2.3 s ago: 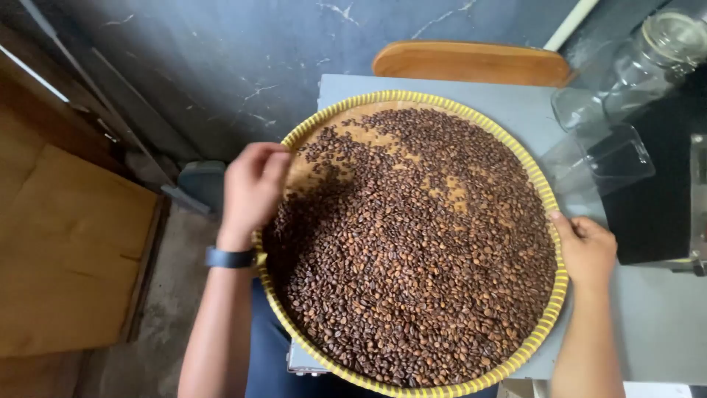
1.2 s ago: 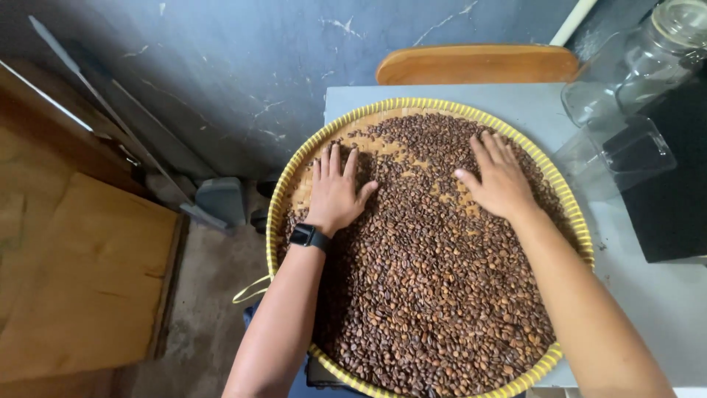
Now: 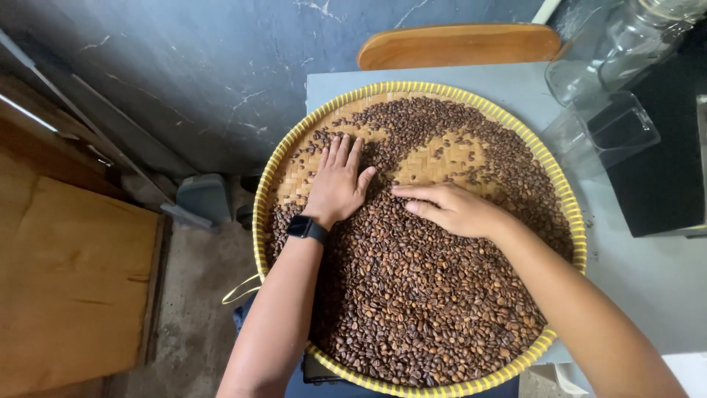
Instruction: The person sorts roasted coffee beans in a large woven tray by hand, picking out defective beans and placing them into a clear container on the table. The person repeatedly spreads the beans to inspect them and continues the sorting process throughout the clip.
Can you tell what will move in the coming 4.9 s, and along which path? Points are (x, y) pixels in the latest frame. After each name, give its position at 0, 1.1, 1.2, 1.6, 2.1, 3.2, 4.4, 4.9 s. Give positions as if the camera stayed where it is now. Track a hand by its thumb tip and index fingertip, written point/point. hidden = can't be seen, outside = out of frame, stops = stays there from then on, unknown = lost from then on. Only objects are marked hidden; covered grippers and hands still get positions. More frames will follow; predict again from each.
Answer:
left hand: (376, 169)/(361, 142) (379, 174)/(362, 143) (379, 173)/(361, 143) (378, 173)/(359, 143) (381, 175)/(363, 143) (483, 257)/(489, 223) (510, 253)/(503, 202) (404, 271)/(403, 210)
right hand: (408, 200)/(394, 191) (436, 161)/(430, 137) (447, 149)/(447, 116) (385, 156)/(379, 125) (397, 260)/(385, 224) (491, 196)/(485, 186) (503, 181)/(503, 169) (499, 185)/(498, 173)

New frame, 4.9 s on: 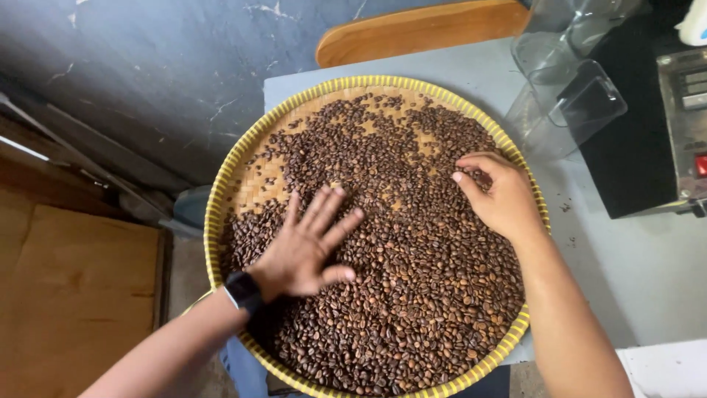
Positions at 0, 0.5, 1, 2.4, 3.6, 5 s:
left hand: (362, 276)/(363, 211) (383, 177)/(362, 127) (453, 290)/(459, 226) (391, 218)/(392, 213) (397, 201)/(398, 197) (369, 206)/(369, 200)
right hand: (459, 178)/(458, 165) (459, 177)/(459, 165) (457, 177)/(458, 165) (453, 188)/(441, 182) (436, 202)/(431, 197) (583, 91)/(583, 88)

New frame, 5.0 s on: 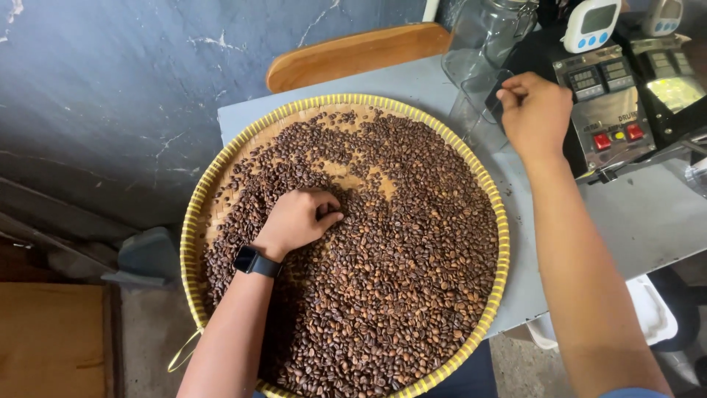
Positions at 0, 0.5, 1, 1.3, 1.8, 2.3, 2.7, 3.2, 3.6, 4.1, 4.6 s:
left hand: (341, 216)/(341, 210) (339, 216)/(339, 208) (340, 216)/(339, 208) (340, 219)/(339, 209) (340, 217)/(338, 212) (338, 217)/(338, 208) (337, 217)/(337, 207) (340, 216)/(338, 210) (341, 216)/(338, 210) (334, 210)/(335, 194) (327, 203)/(327, 186)
right hand: (504, 91)/(504, 89) (446, 207)/(439, 208) (438, 213)/(431, 211) (442, 200)/(435, 202) (502, 106)/(501, 94) (458, 195)/(455, 196) (455, 191)/(457, 187) (511, 102)/(508, 99) (505, 108)/(506, 99) (400, 167)/(394, 165) (405, 165)/(403, 162)

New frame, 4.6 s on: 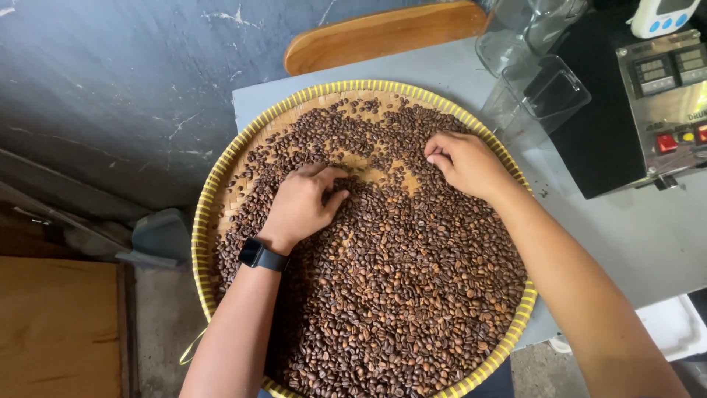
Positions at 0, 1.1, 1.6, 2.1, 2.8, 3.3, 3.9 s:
left hand: (347, 197)/(347, 179) (339, 185)/(339, 183) stops
right hand: (433, 160)/(430, 155) (491, 124)/(487, 118) (445, 167)/(443, 163) (437, 172)/(433, 166) (556, 88)/(568, 77) (397, 200)/(386, 197) (395, 204)/(393, 201)

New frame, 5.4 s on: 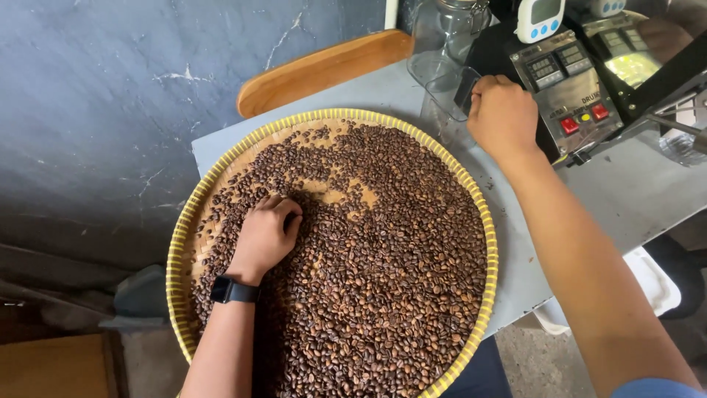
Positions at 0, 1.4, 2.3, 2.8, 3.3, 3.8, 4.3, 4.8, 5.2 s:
pile of roasted coffee beans: (337, 274) (337, 274) (337, 274) (348, 269) (350, 259) (346, 266) (339, 267) stops
left hand: (297, 217)/(300, 215) (300, 217)/(300, 213) (297, 215)/(298, 213) (332, 214)/(298, 180) (450, 320)/(455, 259) (404, 208)/(380, 164) (405, 189)/(400, 188) (413, 177)/(412, 172) (406, 169)/(406, 162)
right hand: (481, 99)/(478, 99) (397, 172)/(396, 171) (456, 114)/(452, 109) (421, 165)/(418, 157) (420, 167)/(414, 159) (423, 161)/(419, 154) (438, 148)/(435, 144) (434, 150)/(428, 146) (412, 169)/(404, 162)

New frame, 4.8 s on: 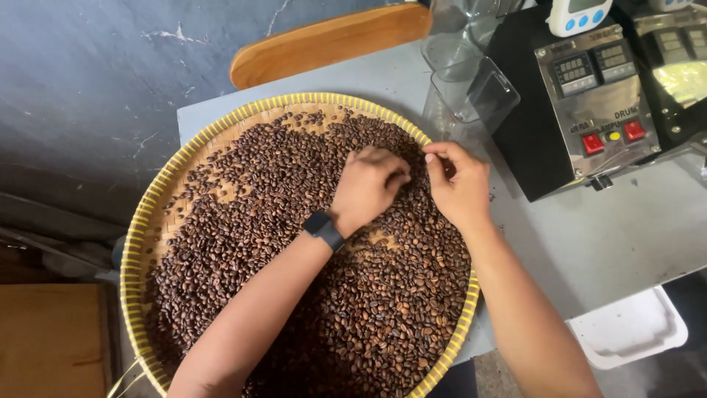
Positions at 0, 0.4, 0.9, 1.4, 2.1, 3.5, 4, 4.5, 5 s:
single defective coffee bean: hidden (396, 171) (387, 189) (383, 192) (386, 193) hidden hidden hidden hidden
left hand: (406, 181)/(406, 175) (396, 174)/(397, 166) (380, 192)/(389, 179) (374, 196)/(384, 184) (377, 197)/(387, 186) (280, 221)/(282, 216) (277, 219)/(278, 205) (275, 220)/(278, 207) (271, 221)/(274, 208)
right hand: (433, 155)/(426, 150) (405, 174)/(396, 165) (393, 187)/(384, 190) (388, 193)/(381, 198) (392, 189)/(385, 198) (486, 73)/(499, 60) (437, 221)/(432, 217) (432, 224)/(428, 217) (485, 128)/(473, 128)

